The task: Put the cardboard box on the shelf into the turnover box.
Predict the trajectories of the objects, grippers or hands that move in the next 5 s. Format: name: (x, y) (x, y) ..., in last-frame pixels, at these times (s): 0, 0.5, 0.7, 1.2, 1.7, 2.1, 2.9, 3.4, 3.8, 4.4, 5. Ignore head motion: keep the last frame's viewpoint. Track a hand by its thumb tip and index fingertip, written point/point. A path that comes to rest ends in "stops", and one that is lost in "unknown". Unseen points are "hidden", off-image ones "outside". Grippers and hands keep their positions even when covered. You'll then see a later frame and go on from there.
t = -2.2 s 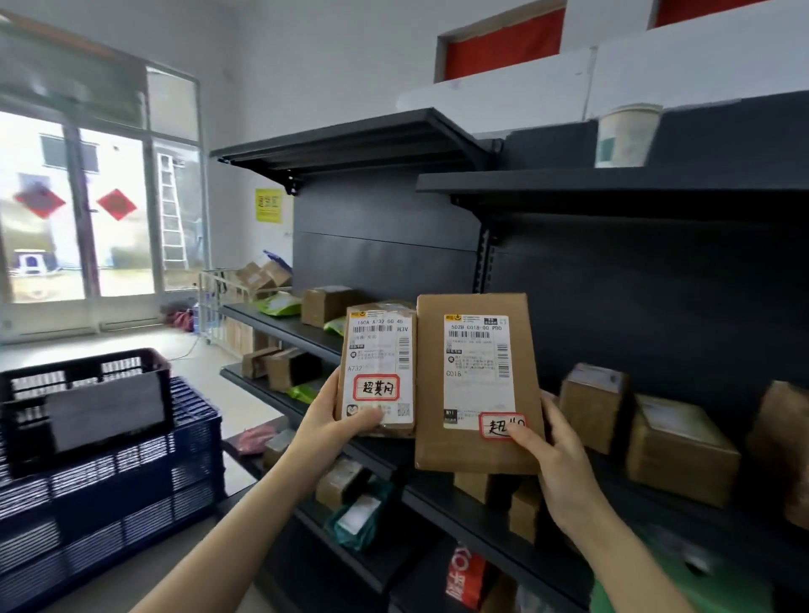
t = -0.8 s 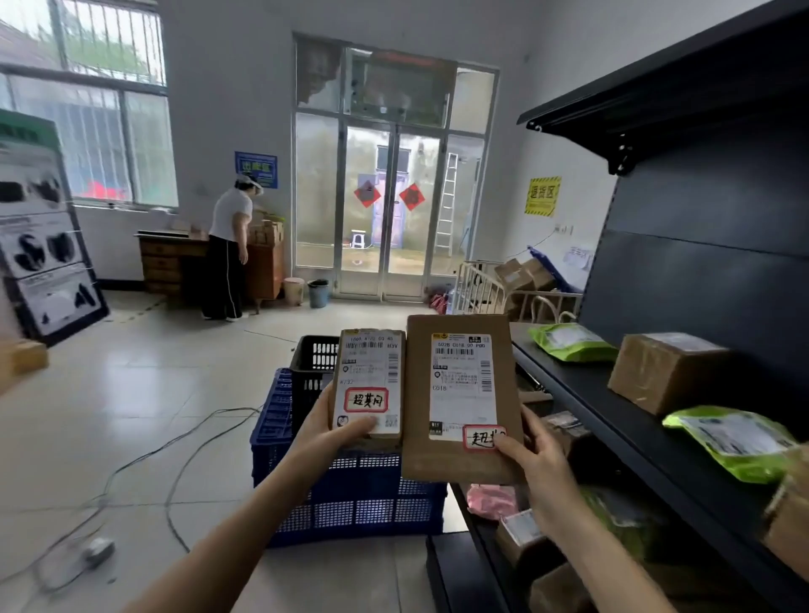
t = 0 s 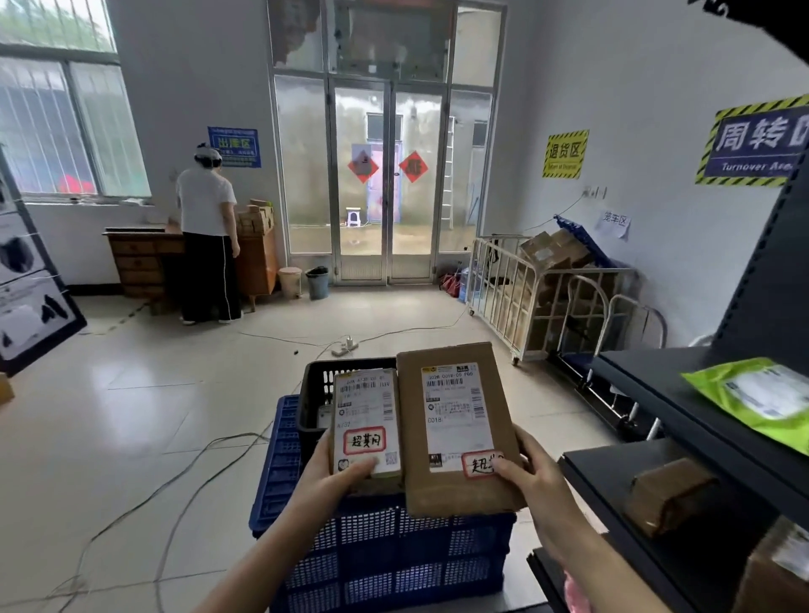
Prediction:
small cardboard box with white label and red sticker: (367, 426) (367, 366) (359, 359) (346, 348) (358, 368) (370, 396) (361, 394) (367, 391) (370, 388) (362, 389) (366, 394)
wide flat cardboard box with red sticker: (456, 427) (425, 360) (413, 348) (388, 338) (395, 358) (413, 385) (410, 402) (400, 426) (399, 416) (409, 427) (413, 431)
left hand: (380, 473)/(363, 424) (379, 378)/(368, 369) (371, 367)/(358, 362) (347, 352)/(339, 352) (360, 372)/(353, 371) (372, 397)/(360, 406) (364, 383)/(350, 407) (370, 383)/(357, 405) (376, 380)/(358, 402) (364, 384)/(349, 400) (368, 389)/(353, 403)
right hand: (489, 458)/(493, 422) (445, 369)/(449, 352) (433, 356)/(437, 341) (401, 347)/(407, 337) (406, 362)/(412, 360) (422, 384)/(430, 388) (418, 397)/(424, 407) (412, 427)/(415, 423) (399, 414)/(406, 405) (399, 415)/(408, 399) (408, 410)/(423, 400)

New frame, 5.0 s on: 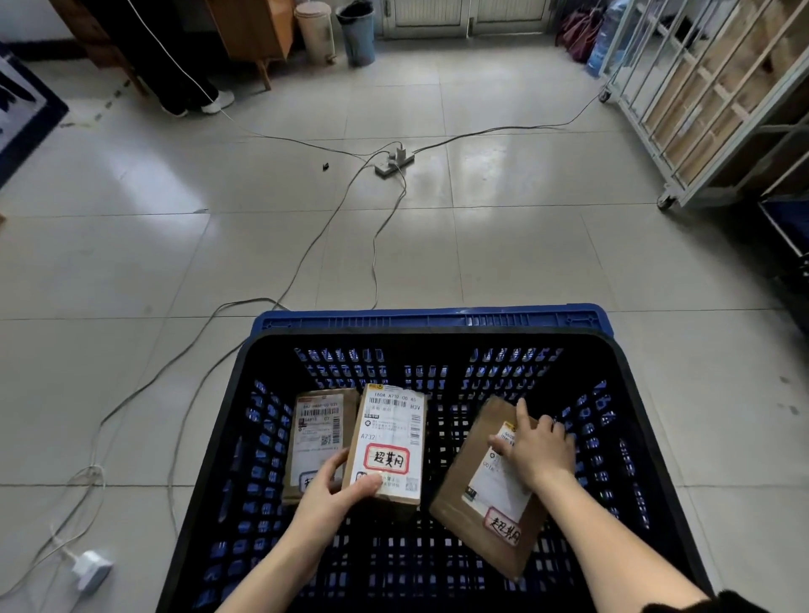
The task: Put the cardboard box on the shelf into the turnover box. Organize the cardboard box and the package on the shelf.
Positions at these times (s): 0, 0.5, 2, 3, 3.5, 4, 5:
small cardboard box with white label and red sticker: (389, 447) (391, 439) (448, 429) (443, 428) (433, 435) (433, 435) hidden
wide flat cardboard box with red sticker: (497, 487) (502, 484) (491, 550) (491, 550) (491, 550) (491, 550) hidden
left hand: (385, 484)/(359, 444) (390, 475)/(359, 438) (452, 465)/(417, 429) (385, 452)/(375, 422) (359, 475)/(354, 420) outside/(386, 554) unknown
right hand: (491, 431)/(526, 396) (501, 491)/(466, 436) (496, 457)/(506, 447) (450, 446)/(464, 420) (484, 502)/(509, 449) outside unknown

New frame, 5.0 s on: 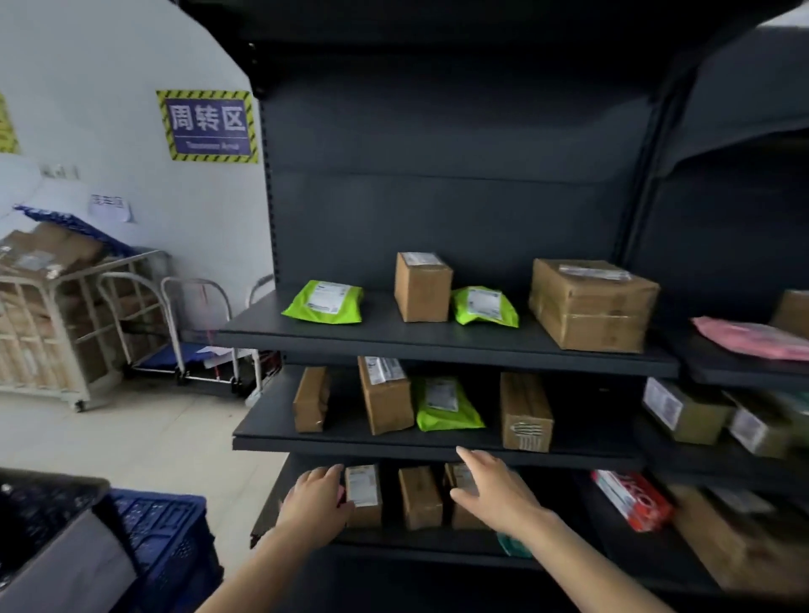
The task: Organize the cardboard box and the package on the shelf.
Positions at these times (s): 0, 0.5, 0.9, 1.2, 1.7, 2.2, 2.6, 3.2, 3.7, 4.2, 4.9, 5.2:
taped cardboard box with handwritten number on label: (386, 393) (386, 393) (386, 393) (386, 393) (386, 393) (390, 399) (382, 400) (375, 395) (376, 394) (358, 397) (318, 380) (316, 389)
slim cardboard box with red sticker: (311, 398) (311, 398) (311, 398) (311, 398) (311, 398) (311, 398) (311, 398) (318, 390) (328, 410) (313, 413) (265, 408) (255, 407)
left hand: (350, 497)/(339, 454) (437, 493)/(421, 446) (411, 485)/(395, 444) (359, 466)/(344, 436) (327, 426)/(325, 409) (378, 414)/(367, 391) (372, 428)/(371, 403) (337, 395)/(307, 383) (318, 416)/(310, 420) (297, 428)/(304, 432) (249, 426)/(250, 425) (236, 427)/(237, 427)
right hand: (449, 484)/(455, 438) (538, 495)/(539, 448) (509, 477)/(513, 435) (446, 453)/(456, 422) (400, 425)/(423, 410) (399, 406)/(423, 388) (385, 425)/(404, 407) (354, 410)/(399, 383) (354, 422)/(390, 398) (330, 450)/(366, 415) (299, 403)/(333, 379) (313, 432)/(342, 402)

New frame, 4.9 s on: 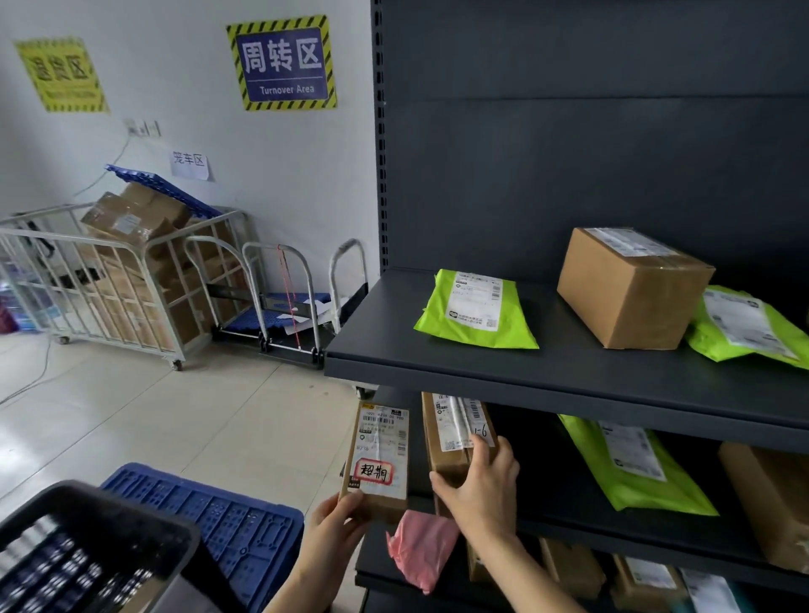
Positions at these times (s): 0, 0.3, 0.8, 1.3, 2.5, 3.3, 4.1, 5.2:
taped cardboard box with handwritten number on label: (459, 437) (456, 450) (486, 455) stops
slim cardboard box with red sticker: (377, 460) (363, 459) (446, 506) (566, 510) (556, 489) (679, 507) (698, 524) (683, 501)
long cardboard box with striped tape and blue sticker: (771, 503) (771, 503) (771, 503) (771, 503) (771, 503) (793, 500) outside (792, 516)
left hand: (361, 499)/(363, 499) (345, 506)/(345, 500) (458, 581)/(437, 568) (590, 550)/(586, 558) (575, 529)/(559, 513) (723, 546)/(684, 539) (722, 567)/(701, 557) (711, 544)/(688, 533)
right hand: (430, 467)/(473, 428) (451, 511)/(488, 463) (598, 572)/(616, 522) (727, 567)/(727, 523) (699, 570)/(689, 522) (776, 514)/outside outside (785, 545)/outside

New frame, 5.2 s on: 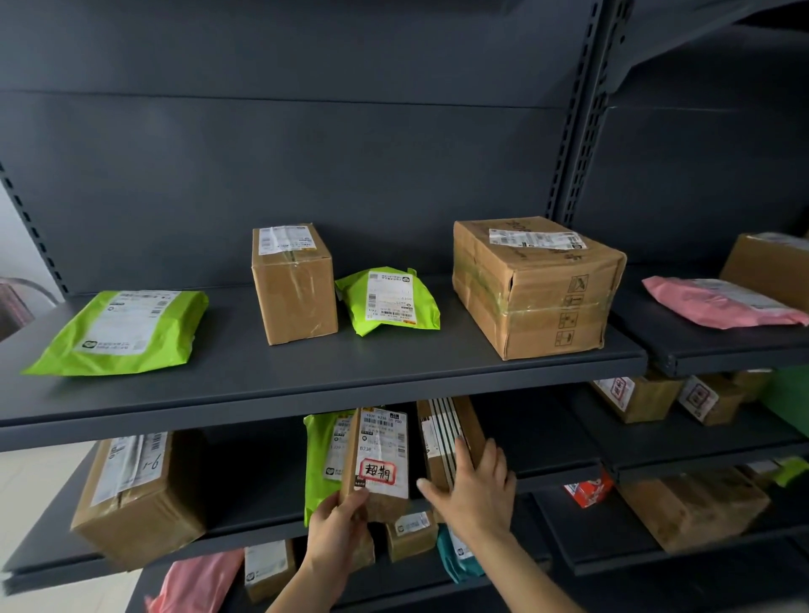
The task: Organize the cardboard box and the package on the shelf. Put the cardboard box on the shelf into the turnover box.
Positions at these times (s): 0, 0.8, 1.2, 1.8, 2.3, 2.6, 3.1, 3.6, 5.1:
slim cardboard box with red sticker: (377, 461) (386, 470) (385, 464) (345, 516) outside outside hidden hidden hidden
long cardboard box with striped tape and blue sticker: (451, 445) (450, 464) (446, 466) (420, 504) (234, 596) outside hidden hidden hidden
left hand: (369, 498)/(366, 491) (377, 506)/(374, 500) (373, 502)/(361, 480) (326, 554)/(320, 544) outside outside unknown
right hand: (420, 477)/(461, 431) (471, 489)/(467, 492) (460, 494)/(455, 482) (447, 533)/(440, 510) (284, 586)/(284, 578) outside outside unknown

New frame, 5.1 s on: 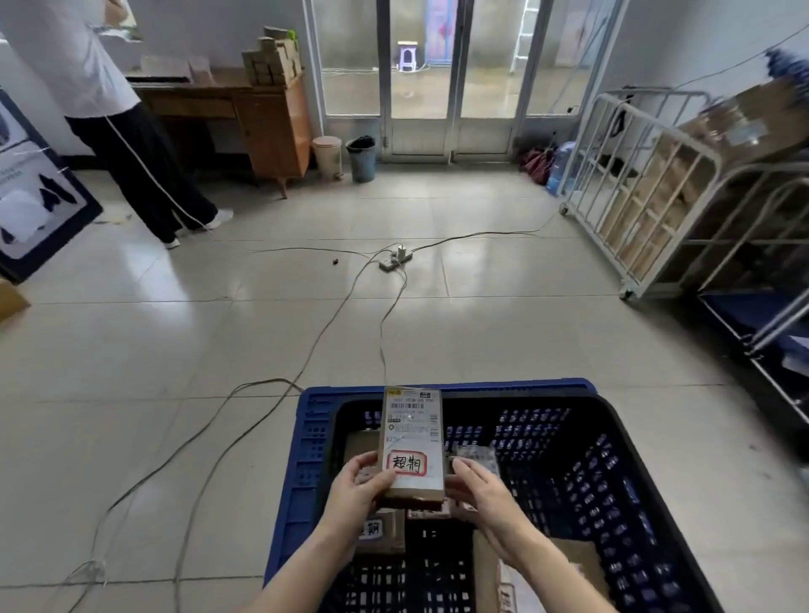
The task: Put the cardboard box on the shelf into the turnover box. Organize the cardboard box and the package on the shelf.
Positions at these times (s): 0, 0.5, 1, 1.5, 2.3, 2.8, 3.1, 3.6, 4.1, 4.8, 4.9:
slim cardboard box with red sticker: (412, 446) (544, 474) (532, 490) (524, 493) (522, 495) (522, 495) hidden hidden hidden hidden hidden
left hand: (395, 476)/(384, 456) (476, 485)/(467, 468) (464, 482)/(451, 462) (443, 485)/(441, 456) (492, 520)/(500, 484) outside outside unknown
right hand: (451, 465)/(440, 464) (563, 504)/(569, 489) (549, 506)/(556, 492) (543, 505)/(533, 492) (611, 587)/(638, 550) outside unknown

